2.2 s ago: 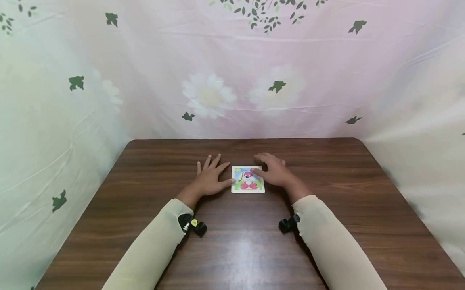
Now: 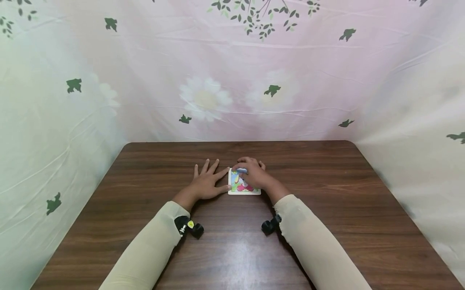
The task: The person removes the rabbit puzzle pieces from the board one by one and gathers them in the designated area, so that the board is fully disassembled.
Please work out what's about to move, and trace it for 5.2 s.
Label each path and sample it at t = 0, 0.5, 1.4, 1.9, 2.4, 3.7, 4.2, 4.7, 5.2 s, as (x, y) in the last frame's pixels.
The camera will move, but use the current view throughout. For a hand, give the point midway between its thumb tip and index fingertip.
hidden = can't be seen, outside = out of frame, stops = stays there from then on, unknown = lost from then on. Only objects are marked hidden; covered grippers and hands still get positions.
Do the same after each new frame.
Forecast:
light blue and green corner puzzle piece: (235, 174) (235, 173) (235, 173) (236, 172) (237, 172) (258, 168) (265, 170) stops
right hand: (239, 174) (239, 174) (239, 174) (239, 174) (239, 174) (265, 168) (271, 170) stops

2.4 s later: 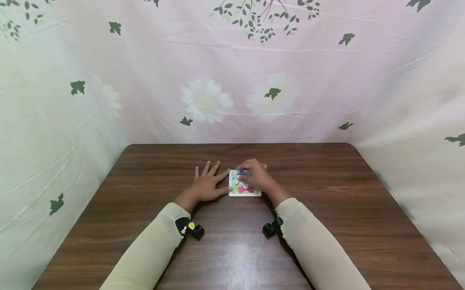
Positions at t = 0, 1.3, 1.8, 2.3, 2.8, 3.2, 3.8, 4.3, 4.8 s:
light blue and green corner puzzle piece: (238, 173) (259, 170) (266, 172) (267, 173) (266, 174) (265, 176) (265, 176) hidden hidden
right hand: (240, 175) (265, 170) (272, 172) (273, 173) (272, 174) (271, 171) (260, 167) (250, 170) (242, 174)

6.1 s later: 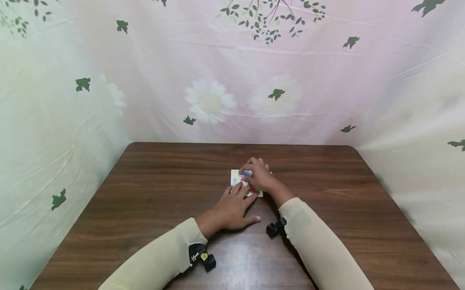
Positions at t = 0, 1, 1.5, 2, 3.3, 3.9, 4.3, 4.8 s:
blue and pink edge puzzle piece: (247, 173) (246, 172) (247, 173) (246, 174) (248, 174) (263, 172) (271, 173) (277, 173)
right hand: (243, 178) (243, 177) (244, 178) (247, 177) (252, 176) (268, 174) (276, 174) (283, 174)

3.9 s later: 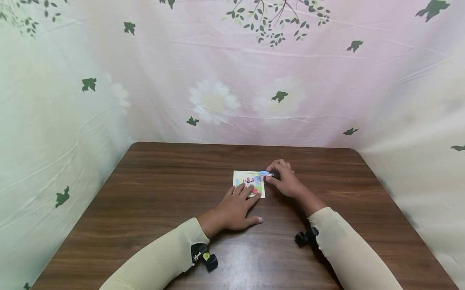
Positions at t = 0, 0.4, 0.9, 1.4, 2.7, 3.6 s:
blue and pink edge puzzle piece: (265, 174) (273, 175) (279, 175) (281, 175) (281, 177) (279, 178)
right hand: (270, 176) (279, 176) (285, 176) (288, 177) (287, 178) (281, 172)

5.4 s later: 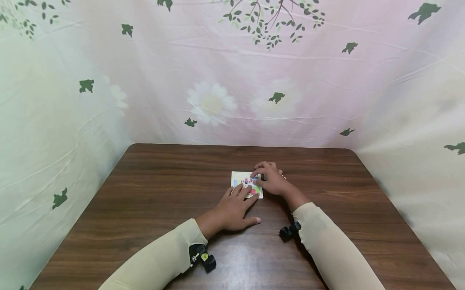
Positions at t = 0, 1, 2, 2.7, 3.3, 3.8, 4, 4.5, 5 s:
blue and yellow corner puzzle piece: (256, 177) (256, 177) (256, 175) (274, 174) (284, 175) (291, 176) stops
right hand: (256, 181) (256, 182) (256, 175) (275, 175) (287, 177) (293, 176) stops

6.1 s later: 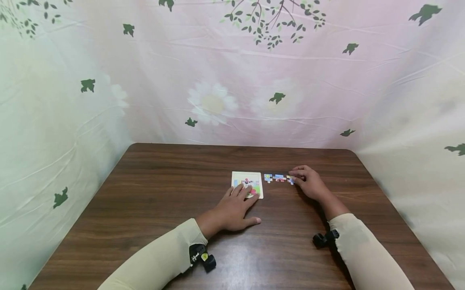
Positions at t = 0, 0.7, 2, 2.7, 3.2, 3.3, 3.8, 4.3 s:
right hand: (296, 177) (295, 174) (257, 173) (246, 179) (245, 184) stops

